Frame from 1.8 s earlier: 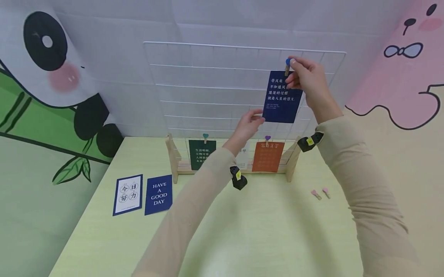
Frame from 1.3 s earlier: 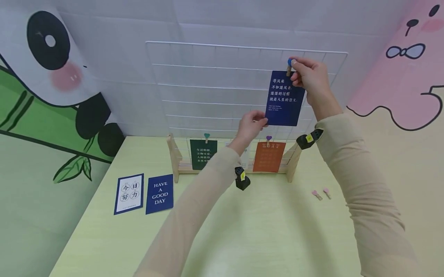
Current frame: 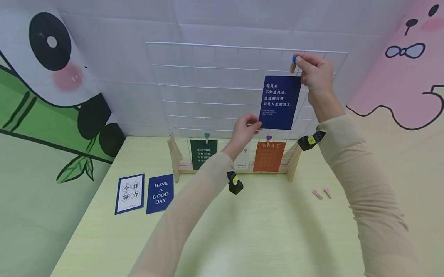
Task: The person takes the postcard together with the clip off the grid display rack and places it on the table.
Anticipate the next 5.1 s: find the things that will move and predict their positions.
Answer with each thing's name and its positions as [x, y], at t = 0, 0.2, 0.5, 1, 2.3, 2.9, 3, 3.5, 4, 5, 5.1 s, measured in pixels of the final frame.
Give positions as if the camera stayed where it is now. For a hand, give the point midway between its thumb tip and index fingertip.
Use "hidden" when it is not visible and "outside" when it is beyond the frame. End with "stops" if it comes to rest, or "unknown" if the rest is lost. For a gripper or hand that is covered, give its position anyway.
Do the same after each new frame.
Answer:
navy postcard with lines of Chinese text: [280, 102] [277, 104] [272, 106] [262, 113] [241, 135] [231, 150] [229, 152] [221, 161] [212, 171] [196, 185] [195, 187]
blue heart clip: [293, 64] [293, 67] [291, 74] [290, 87] [292, 124] [295, 139] [296, 141] [298, 150] [299, 159] [303, 176] [303, 177]
left hand: [254, 123] [252, 124] [247, 127] [239, 133] [220, 154] [210, 167] [208, 169] [201, 178] [194, 188] [179, 201] [178, 202]
right hand: [289, 57] [288, 60] [286, 67] [283, 81] [285, 119] [288, 134] [289, 136] [290, 145] [291, 154] [296, 170] [296, 172]

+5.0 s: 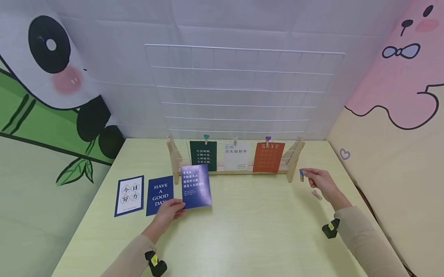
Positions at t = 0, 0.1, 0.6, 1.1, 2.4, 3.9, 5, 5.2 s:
navy postcard with lines of Chinese text: [196, 186] [195, 188] [191, 192] [189, 195] [188, 199] stops
blue heart clip: [302, 175] [303, 177] [304, 183] [306, 189] [307, 197] hidden [306, 196] [306, 196]
left hand: [179, 202] [178, 203] [173, 206] [171, 209] [169, 212] [181, 174] [185, 164] [185, 162]
right hand: [295, 170] [295, 172] [297, 178] [299, 184] [300, 193] [264, 160] [227, 151] [221, 148]

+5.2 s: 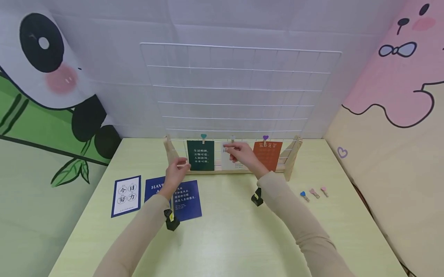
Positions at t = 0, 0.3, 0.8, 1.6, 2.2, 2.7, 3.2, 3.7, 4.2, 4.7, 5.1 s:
dark green postcard: [201, 155] [201, 155] [201, 155] [202, 156] [202, 157] [201, 157] [202, 158] [201, 159] [204, 164] [209, 173] [213, 177]
teal heart clip: [203, 138] [203, 138] [203, 138] [203, 138] [204, 139] [203, 139] [204, 137] [208, 138] [213, 144] [225, 155] [234, 163]
left hand: [182, 161] [183, 158] [184, 155] [185, 155] [185, 156] [185, 156] [185, 157] [184, 158] [188, 164] [193, 173] [196, 177]
right hand: [219, 147] [212, 144] [203, 137] [198, 134] [197, 134] [197, 135] [197, 133] [200, 134] [206, 141] [218, 151] [226, 160]

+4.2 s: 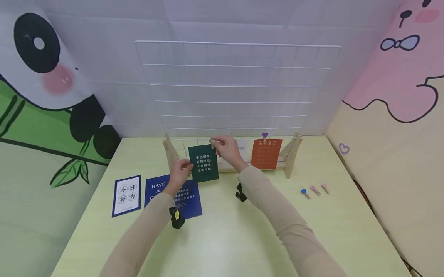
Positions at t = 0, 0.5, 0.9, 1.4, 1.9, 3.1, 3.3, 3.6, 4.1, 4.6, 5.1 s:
dark green postcard: [203, 163] [209, 172] [213, 176] [216, 183] [217, 190] [217, 195] stops
teal heart clip: [212, 143] [224, 153] [233, 162] [243, 169] [257, 177] [292, 192] stops
left hand: [187, 163] [192, 172] [196, 176] [199, 182] [199, 188] [199, 192] [199, 192] [198, 192] [196, 187] [199, 176] [204, 169]
right hand: [205, 140] [217, 150] [226, 159] [236, 166] [250, 174] [284, 188] [286, 190] [286, 190] [288, 188] [278, 171] [263, 159]

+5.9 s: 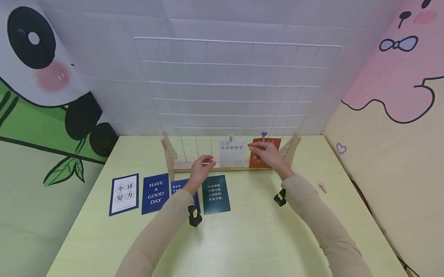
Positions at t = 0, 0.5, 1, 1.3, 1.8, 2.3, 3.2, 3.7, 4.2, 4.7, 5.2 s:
white postcard with dark text: [232, 153] [232, 153] [232, 153] [232, 153] [232, 154] [232, 156] [231, 160] [232, 164] [238, 172] [242, 181] [243, 192]
white heart clip: [231, 138] [231, 138] [231, 138] [231, 138] [231, 138] [231, 137] [231, 137] [237, 141] [246, 148] [259, 158] [276, 171]
left hand: [209, 159] [213, 155] [215, 152] [215, 151] [215, 151] [214, 153] [213, 156] [214, 161] [218, 168] [222, 177] [224, 187]
right hand: [243, 147] [233, 139] [227, 133] [225, 132] [223, 132] [223, 133] [223, 132] [229, 136] [238, 145] [251, 154] [267, 168]

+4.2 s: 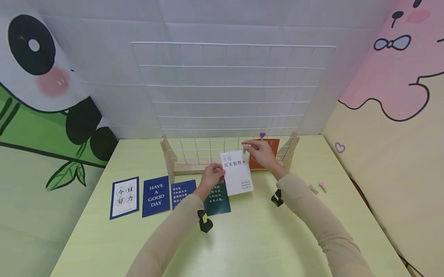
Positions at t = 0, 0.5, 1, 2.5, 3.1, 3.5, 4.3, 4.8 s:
white postcard with dark text: [237, 172] [241, 182] [243, 193] [246, 198] stops
white heart clip: [245, 148] [258, 158] [275, 171] [285, 196] stops
left hand: [218, 169] [222, 178] [224, 188] [224, 192] [223, 178] [228, 167] [239, 152] [243, 148]
right hand: [237, 145] [250, 155] [267, 168] [279, 191] [278, 172] [271, 154] [260, 134] [255, 133]

